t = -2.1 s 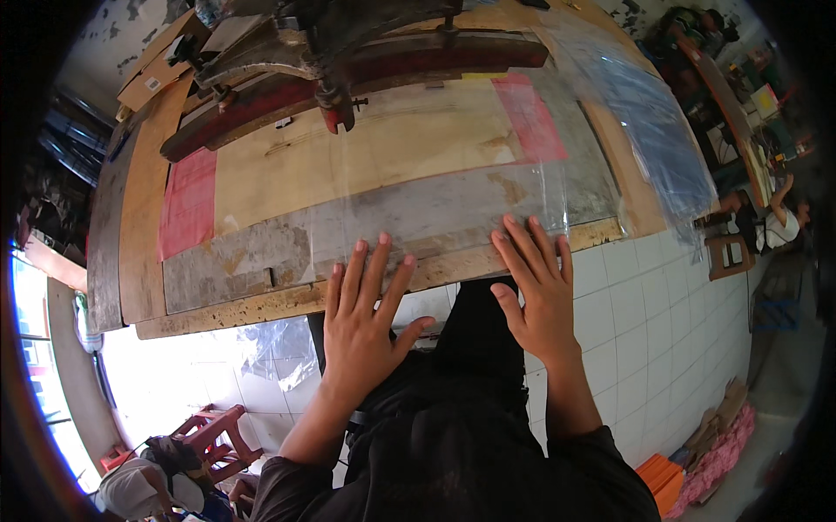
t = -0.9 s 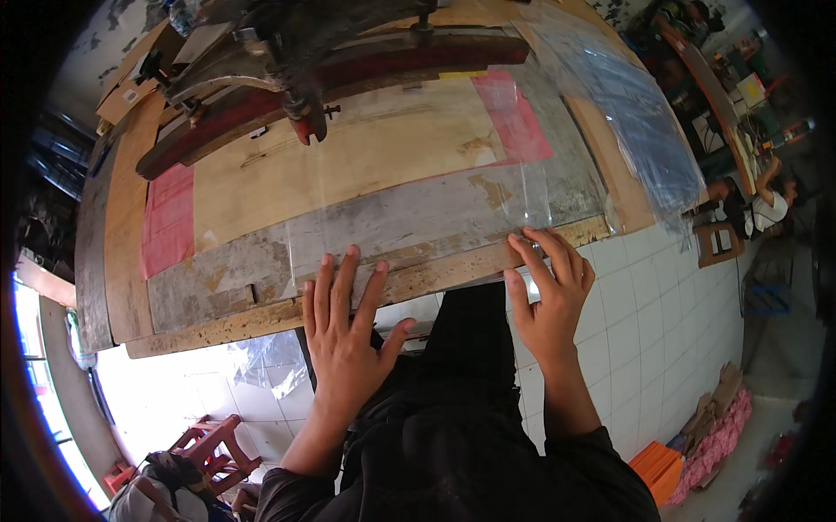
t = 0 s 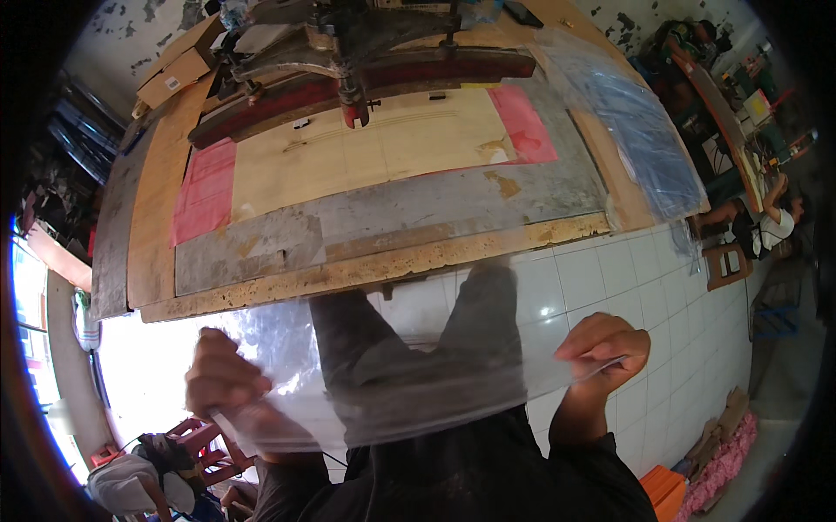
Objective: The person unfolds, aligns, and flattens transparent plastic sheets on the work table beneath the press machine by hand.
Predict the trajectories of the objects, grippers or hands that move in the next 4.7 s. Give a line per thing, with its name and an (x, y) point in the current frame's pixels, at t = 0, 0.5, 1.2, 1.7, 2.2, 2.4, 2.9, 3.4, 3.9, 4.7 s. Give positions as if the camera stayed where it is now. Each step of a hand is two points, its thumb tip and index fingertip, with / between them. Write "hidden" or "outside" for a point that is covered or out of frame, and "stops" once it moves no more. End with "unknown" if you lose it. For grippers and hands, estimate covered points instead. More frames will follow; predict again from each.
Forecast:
clear plastic sheet: (411, 359) (239, 396) (254, 350) (254, 350) hidden hidden hidden hidden hidden hidden
left hand: (272, 412)/(238, 390) (148, 425)/(145, 420) (206, 319)/(195, 309) (375, 290)/(352, 261) (391, 304)/(386, 278) (388, 307)/(384, 281) (396, 317)/(393, 298) (395, 310)/(395, 282) (405, 315)/(402, 284) (400, 300)/(394, 277)
right hand: (557, 364)/(585, 343) (484, 256)/(495, 222) (477, 264)/(490, 223) (478, 259)/(498, 224) (480, 262)/(496, 230) (479, 259)/(495, 230) (482, 265)/(502, 236) stops

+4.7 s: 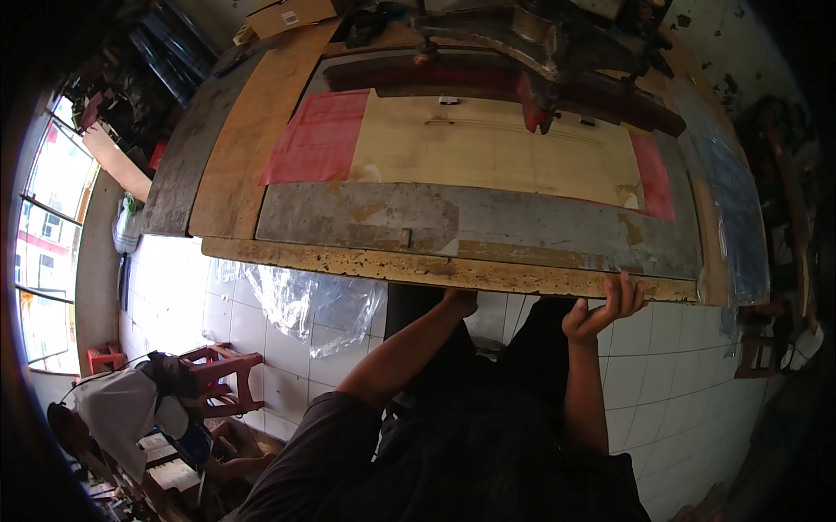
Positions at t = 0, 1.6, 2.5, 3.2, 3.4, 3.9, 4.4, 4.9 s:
clear plastic sheet: hidden (735, 214) (729, 208) hidden hidden (774, 335) (740, 348) (648, 349)
left hand: (472, 299)/(472, 275) (460, 313)/(462, 287) (454, 303)/(448, 286) (583, 398)/(609, 360) (656, 402)/(698, 328) (637, 392)/(651, 375) (564, 387)/(571, 381) (508, 352)/(512, 337)
right hand: (583, 299)/(607, 279) (730, 245)/(747, 242) (728, 232)/(730, 229) unknown

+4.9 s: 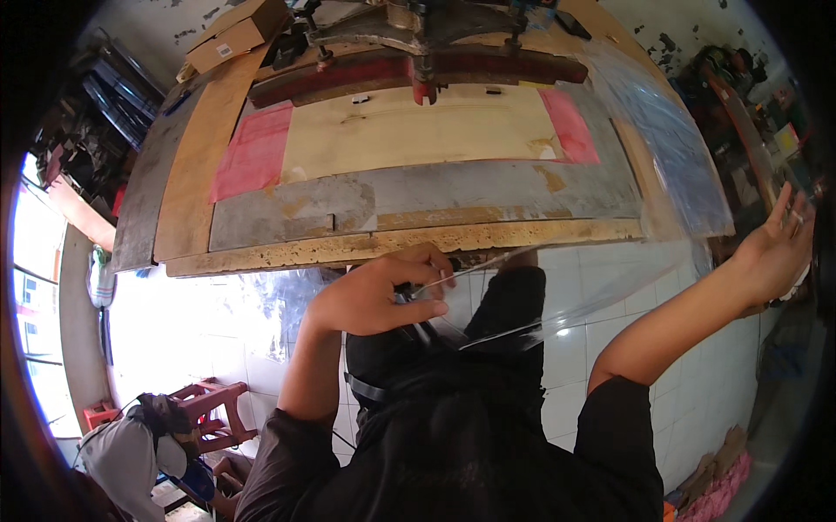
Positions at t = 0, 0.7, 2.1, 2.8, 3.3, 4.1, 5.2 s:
clear plastic sheet: (588, 284) (521, 259) (477, 235) (466, 227) (452, 221) (455, 239) (467, 249)
left hand: (442, 309)/(444, 296) (360, 210)/(363, 234) (303, 197)/(328, 228) (307, 219)/(375, 209) (306, 223)/(379, 210) (319, 234)/(385, 252) (293, 316)/(425, 297)
right hand: (807, 218)/(811, 208) (719, 263)/(710, 251) (632, 252)/(663, 228) (560, 231)/(558, 219) (588, 228)/(588, 222) (571, 223)/(571, 214) (577, 219)/(578, 215)

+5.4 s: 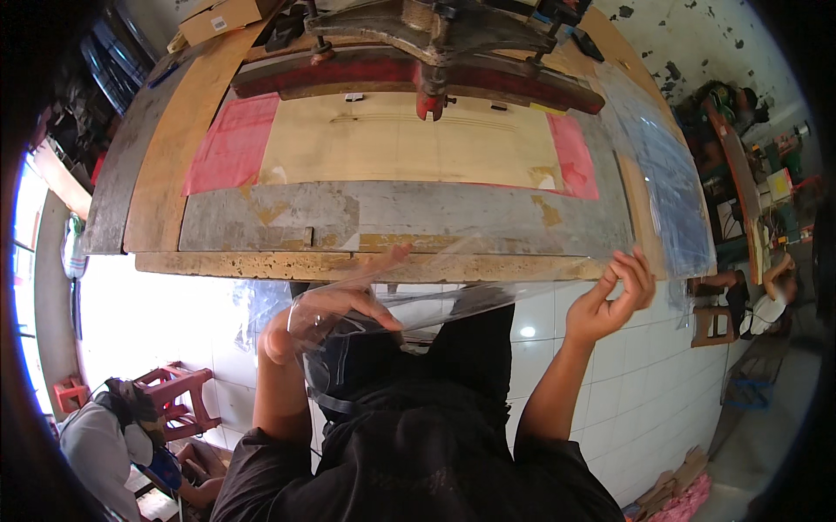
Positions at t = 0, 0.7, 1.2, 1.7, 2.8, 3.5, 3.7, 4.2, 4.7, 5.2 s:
clear plastic sheet: (451, 287) (476, 329) (473, 319) (459, 327) (417, 381) (442, 348) (441, 340) (436, 320) stops
left hand: (251, 343)/(388, 330) (262, 307)/(404, 324) (323, 347)/(386, 329) (315, 392)/(376, 375) (291, 408)/(340, 385) (323, 315)/(327, 331) (318, 312)/(319, 329) (319, 290)/(306, 291) (321, 288)/(303, 292) (327, 288)/(310, 290)
right hand: (611, 265)/(611, 262) (641, 323)/(643, 322) (634, 317)/(639, 322) (640, 334)/(585, 271) (552, 387)/(512, 378) (558, 318)/(554, 322) (556, 307)/(557, 309) (552, 288)/(565, 282) stops

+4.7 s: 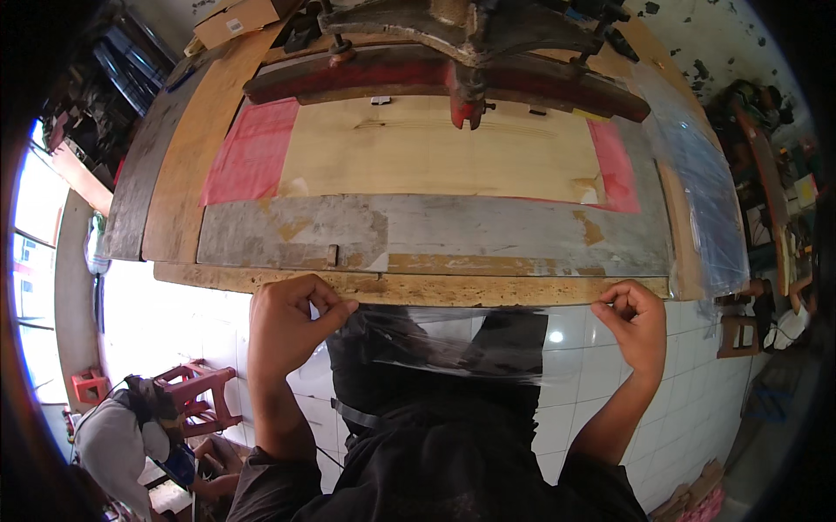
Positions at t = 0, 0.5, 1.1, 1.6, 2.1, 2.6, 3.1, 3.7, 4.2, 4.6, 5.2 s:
clear plastic sheet: (470, 339) (469, 341) (469, 338) (469, 340) (453, 380) (452, 371) (481, 382) (499, 394) (480, 390) (457, 387) (464, 373)
left hand: (348, 306)/(329, 310) (355, 306)/(336, 308) (355, 306)/(335, 311) (350, 314)/(336, 312) (359, 352)/(380, 380) (380, 334)/(408, 350) (423, 370)/(446, 364) (460, 390)/(464, 375) (481, 394)/(492, 381) (458, 384)/(469, 367) (482, 387)/(487, 370)
right hand: (594, 309)/(605, 302) (597, 308)/(609, 300) (595, 308)/(607, 297) (595, 308)/(607, 298) (594, 348)/(607, 329) (517, 379)/(515, 368) (576, 364)/(571, 361) (591, 347)/(587, 344) (482, 416)/(507, 357) (512, 373)/(500, 353) (478, 377)/(489, 354)

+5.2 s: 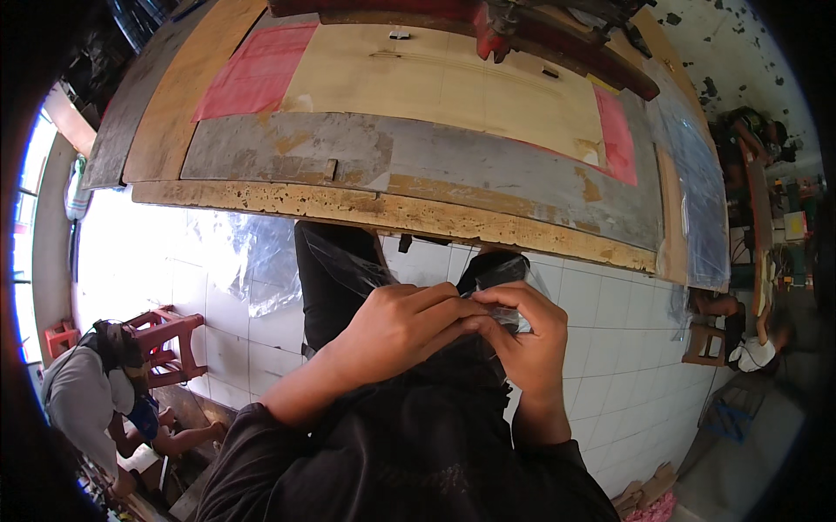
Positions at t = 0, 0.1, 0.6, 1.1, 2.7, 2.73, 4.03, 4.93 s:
clear plastic sheet: (451, 313) (450, 315) (468, 317) (483, 273) (450, 211) (451, 212) (454, 203) (446, 209)
left hand: (469, 330)/(476, 310) (469, 332)/(474, 313) (432, 333)/(409, 314) (346, 222)/(333, 176) (355, 150)/(353, 115) (356, 150)/(354, 115) (347, 148)/(342, 113) (356, 153)/(350, 115)
right hand: (465, 320)/(479, 294) (467, 323)/(478, 298) (524, 317)/(540, 301) (632, 242)/(636, 238) (592, 189)/(590, 188) stops

